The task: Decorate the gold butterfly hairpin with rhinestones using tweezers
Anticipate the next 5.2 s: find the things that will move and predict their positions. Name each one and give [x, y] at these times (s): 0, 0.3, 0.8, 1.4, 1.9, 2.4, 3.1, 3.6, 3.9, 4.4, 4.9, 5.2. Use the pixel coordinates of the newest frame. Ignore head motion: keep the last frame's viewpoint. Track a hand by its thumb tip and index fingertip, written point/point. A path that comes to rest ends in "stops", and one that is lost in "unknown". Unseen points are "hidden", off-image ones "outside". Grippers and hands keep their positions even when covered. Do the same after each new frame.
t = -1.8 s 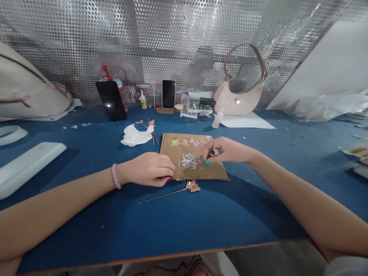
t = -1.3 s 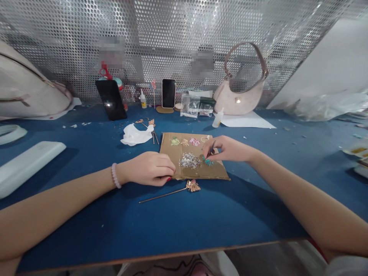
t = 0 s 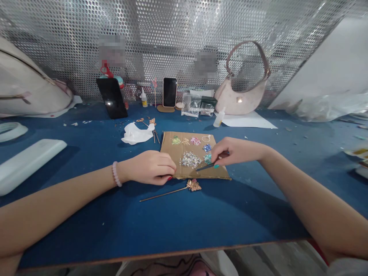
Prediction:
metal tweezers: [207, 166] [211, 167] [209, 165] [209, 160] [212, 157] [212, 158] [211, 156] [210, 156] [213, 157] stops
right hand: [215, 164]/[215, 167] [215, 166]/[216, 169] [217, 163]/[216, 166] [217, 159]/[216, 162] [219, 157]/[217, 161] [220, 158]/[218, 161] [218, 156]/[216, 159] [217, 156]/[216, 158] [221, 156]/[218, 159] stops

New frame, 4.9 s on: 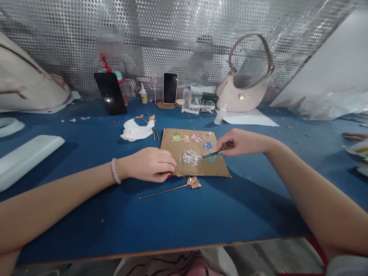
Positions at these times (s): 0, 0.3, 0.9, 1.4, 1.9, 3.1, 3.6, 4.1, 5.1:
metal tweezers: [214, 153] [215, 153] [209, 154] [214, 155] [210, 155] [212, 155] [211, 154] [210, 155] [209, 159]

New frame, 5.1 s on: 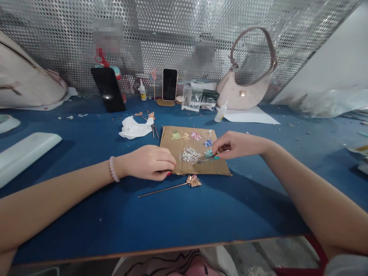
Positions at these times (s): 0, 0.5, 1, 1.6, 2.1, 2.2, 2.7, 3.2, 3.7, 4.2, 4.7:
metal tweezers: [209, 157] [205, 159] [203, 157] [204, 150] [208, 137] [209, 138] [207, 145] stops
right hand: [217, 156]/[216, 159] [214, 158]/[213, 160] [213, 157]/[210, 160] [210, 151]/[207, 153] [210, 143]/[206, 142] [209, 145]/[205, 143] [207, 148]/[206, 145] stops

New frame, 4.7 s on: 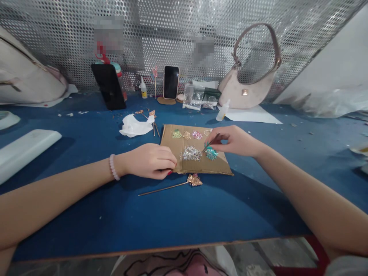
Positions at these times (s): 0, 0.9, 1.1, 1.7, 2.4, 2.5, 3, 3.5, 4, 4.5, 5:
metal tweezers: [209, 143] [207, 143] [206, 131] [204, 132] [207, 144] [207, 144] [207, 143] [207, 143] [207, 140] [206, 131] [200, 134]
right hand: [209, 147]/[207, 145] [207, 144]/[207, 143] [204, 137]/[205, 136] [202, 136]/[203, 135] [207, 147]/[206, 146] [207, 147]/[205, 146] [208, 146]/[206, 145] [206, 146]/[205, 146] [205, 143]/[206, 140] [203, 136]/[205, 134] [201, 137]/[201, 136]

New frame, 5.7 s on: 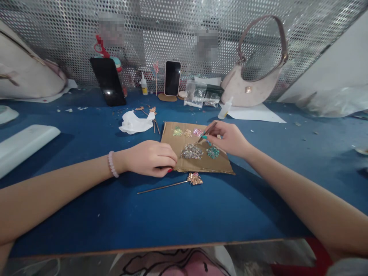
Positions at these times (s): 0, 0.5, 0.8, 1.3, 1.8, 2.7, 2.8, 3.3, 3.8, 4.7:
metal tweezers: [206, 133] [207, 133] [208, 133] [206, 133] [204, 132] [204, 131] [205, 130] [207, 132] [208, 131] [202, 124]
right hand: [206, 137]/[206, 136] [207, 135]/[207, 135] [207, 136]/[208, 134] [205, 135]/[207, 136] [204, 135]/[204, 135] [204, 134]/[204, 134] [205, 134]/[205, 133] [208, 134]/[207, 134] [208, 134]/[209, 133] [201, 129]/[202, 128]

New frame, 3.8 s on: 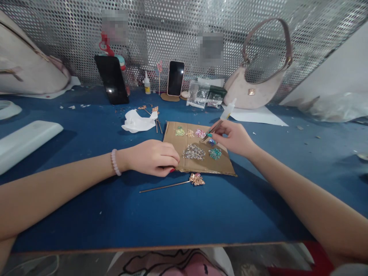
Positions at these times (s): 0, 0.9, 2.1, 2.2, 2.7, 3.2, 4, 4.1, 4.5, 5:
metal tweezers: [211, 132] [205, 125] [208, 132] stops
right hand: [211, 135]/[211, 134] [204, 130]/[205, 129] [207, 136]/[206, 135] [207, 136]/[206, 135] [208, 136]/[208, 135] [206, 136]/[206, 136] stops

